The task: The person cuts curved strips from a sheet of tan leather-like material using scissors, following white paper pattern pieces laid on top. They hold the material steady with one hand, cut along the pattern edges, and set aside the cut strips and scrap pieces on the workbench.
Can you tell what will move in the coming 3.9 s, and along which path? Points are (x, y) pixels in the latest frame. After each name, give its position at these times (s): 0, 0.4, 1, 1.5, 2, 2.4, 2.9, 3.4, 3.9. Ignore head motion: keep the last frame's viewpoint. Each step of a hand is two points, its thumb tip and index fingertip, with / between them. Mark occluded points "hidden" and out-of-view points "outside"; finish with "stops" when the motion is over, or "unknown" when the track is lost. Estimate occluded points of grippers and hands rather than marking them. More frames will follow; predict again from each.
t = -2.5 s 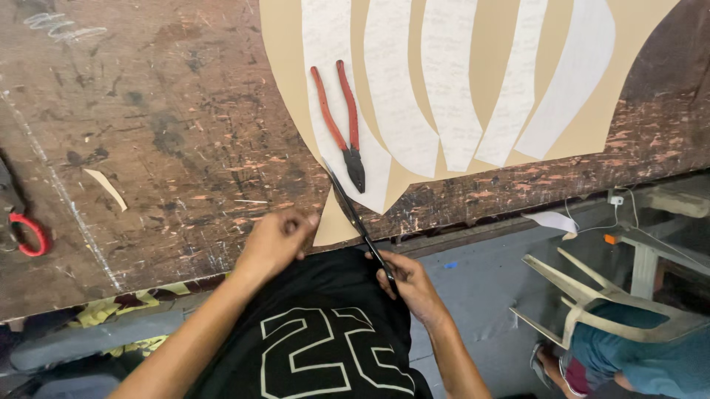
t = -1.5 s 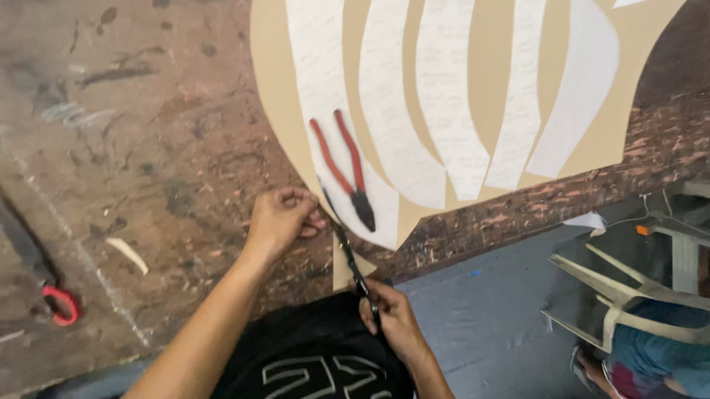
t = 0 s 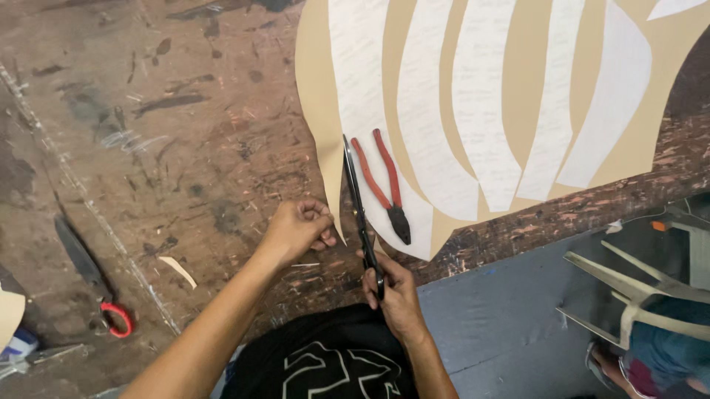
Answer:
black scissors: (363, 225) (350, 204) (340, 183) (335, 159) (331, 142) (322, 126) (310, 104) (303, 82) (296, 66)
tapered tan leather strip: (322, 127) (311, 123) (303, 133) (293, 139) (284, 138) (272, 128) (253, 125) (219, 107) (189, 74)
left hand: (330, 219)/(329, 222) (316, 222)/(315, 226) (298, 234)/(300, 237) (277, 241)/(278, 245) (261, 244)/(264, 243) (242, 238)/(246, 237) (205, 228)/(206, 225) (151, 191)/(146, 187) (121, 132)/(115, 128)
right hand: (369, 272)/(358, 255) (356, 254)/(346, 238) (344, 237)/(335, 217) (340, 217)/(333, 197) (332, 198)/(323, 180) (315, 179)/(311, 162) (294, 156)/(291, 141) (284, 128)/(280, 117) (272, 106)/(270, 102)

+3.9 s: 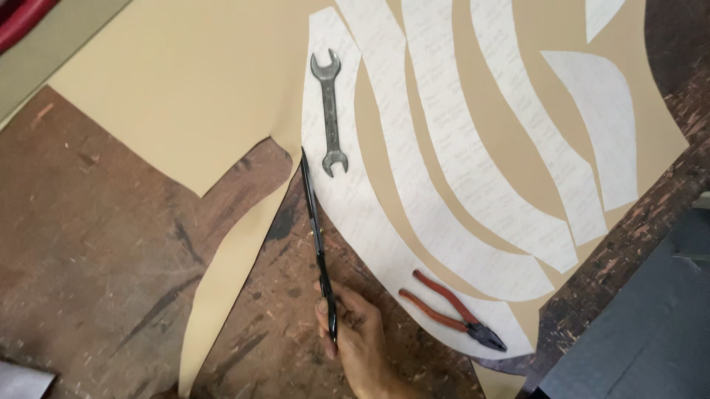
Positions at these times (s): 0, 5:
black scissors: (318, 249) (579, 381)
left hand: (198, 359)/(192, 357) (277, 331)/(278, 333)
right hand: (319, 301)/(312, 288) outside

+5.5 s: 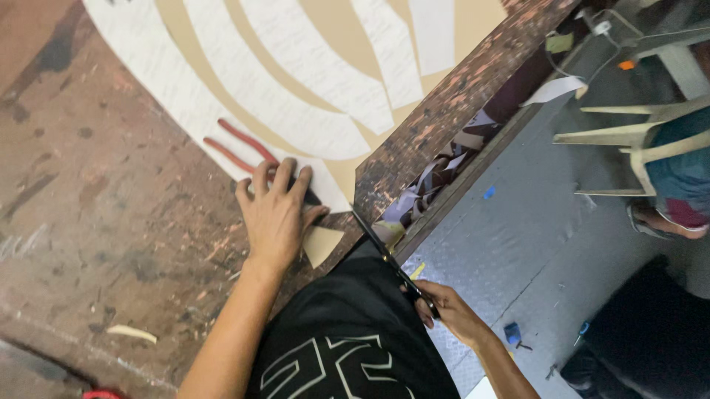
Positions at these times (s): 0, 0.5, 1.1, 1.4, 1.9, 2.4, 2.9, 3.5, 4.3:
black scissors: (390, 259) (384, 257) (381, 255) (377, 250) (373, 236) (367, 226) (389, 218) (382, 162) (372, 168)
left hand: (321, 212)/(305, 168) (320, 215)/(304, 169) (321, 215)/(303, 167) (320, 216)/(299, 166) (319, 216)/(299, 165) (319, 216)/(299, 165) (319, 215)/(297, 164) (317, 218)/(288, 168) (318, 214)/(261, 161)
right hand: (418, 303)/(403, 290) (408, 303)/(394, 285) (395, 295)/(386, 282) (392, 293)/(383, 279) (390, 278)/(378, 262) (383, 266)/(372, 252) (424, 248)/(407, 246) (429, 171)/(413, 173) (416, 183)/(402, 183)

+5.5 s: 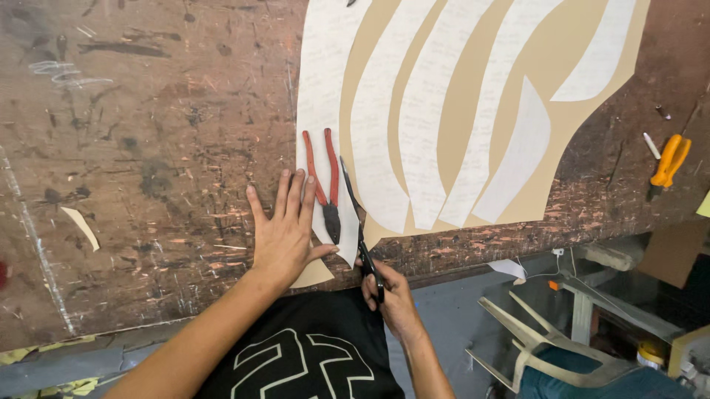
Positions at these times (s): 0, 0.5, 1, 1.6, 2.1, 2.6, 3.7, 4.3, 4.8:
black scissors: (363, 235) (354, 229) (348, 220) (346, 222) (336, 231) (327, 212) (323, 159) (323, 131) (324, 110)
left hand: (334, 251)/(308, 179) (333, 253)/(305, 182) (330, 257)/(305, 187) (308, 136)/(328, 60) (306, 138)/(326, 66) (308, 140)/(328, 67) (332, 55)/outside (325, 52)/outside (326, 51)/outside
right hand: (367, 276)/(355, 264) (356, 273)/(348, 255) (348, 265)/(339, 252) (346, 263)/(339, 249) (335, 273)/(330, 258) (319, 258)/(317, 244) (306, 192)/(304, 186) (302, 164)/(299, 160) (303, 136)/(297, 138)

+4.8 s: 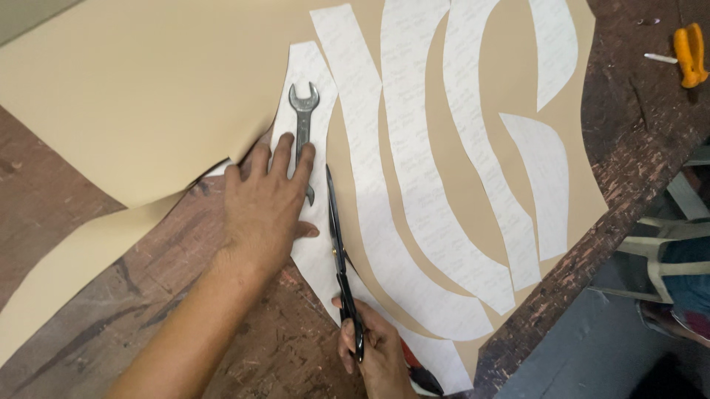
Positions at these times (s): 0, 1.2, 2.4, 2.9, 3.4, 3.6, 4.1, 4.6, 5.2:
black scissors: (342, 269) (326, 233) (311, 189) (318, 185) (361, 167) (363, 163) (364, 159) (361, 142) (365, 131)
left hand: (312, 238)/(309, 141) (298, 200)/(314, 95) (293, 196)/(315, 92) (293, 200)/(318, 92) (291, 202)/(305, 82) stops
right hand: (345, 319)/(336, 307) (320, 280)/(310, 270) (297, 230)/(285, 222) (308, 232)/(294, 225) (376, 207)/(357, 208) (382, 204)/(364, 205) (379, 199)/(362, 197) (377, 181)/(362, 181) (384, 169)/(368, 173)

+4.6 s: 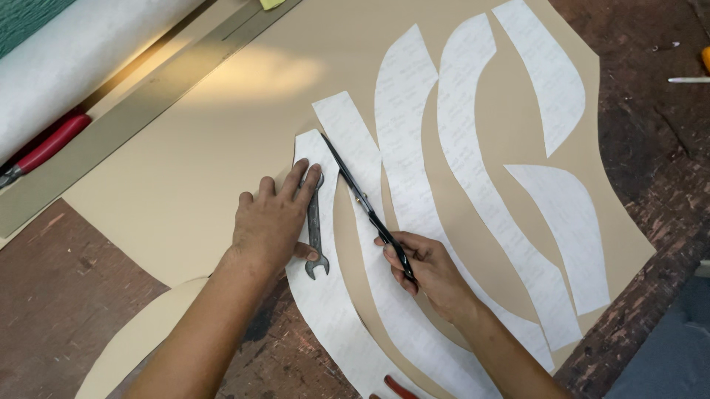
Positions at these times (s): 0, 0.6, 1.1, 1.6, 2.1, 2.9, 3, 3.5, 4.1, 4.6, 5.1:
black scissors: (368, 211) (371, 200) (391, 128) (387, 105) (378, 102) (554, 291) (560, 325) outside (628, 291) (623, 146) (615, 143)
red-handled pliers: (397, 390) (397, 390) (397, 390) (397, 390) (397, 390) (397, 390) (397, 390) (397, 390) outside outside outside
steel open-ended wrench: (314, 222) (314, 222) (314, 222) (314, 222) (314, 222) (307, 210) (309, 209) (320, 255) (433, 333) stops
curved strip with white paper pattern: (326, 305) (326, 305) (326, 305) (326, 305) (326, 305) (326, 305) (326, 305) (326, 305) (326, 305) (326, 305) (363, 364)
left hand: (308, 270)/(314, 166) (309, 270)/(316, 167) (313, 267)/(316, 168) (312, 265)/(316, 168) (314, 265)/(316, 169) (313, 220)/(304, 195) (309, 219)/(302, 203) (327, 261)/(318, 264) (403, 377)/(388, 372) outside outside
right hand: (384, 247)/(374, 246) (390, 236)/(379, 238) (436, 137)/(423, 143) (430, 90)/(417, 102) (423, 93)/(409, 96) (590, 315)/(566, 307) (601, 357)/(574, 343) outside (676, 333)/(637, 322) (628, 187)/(631, 169) (624, 187)/(633, 163)

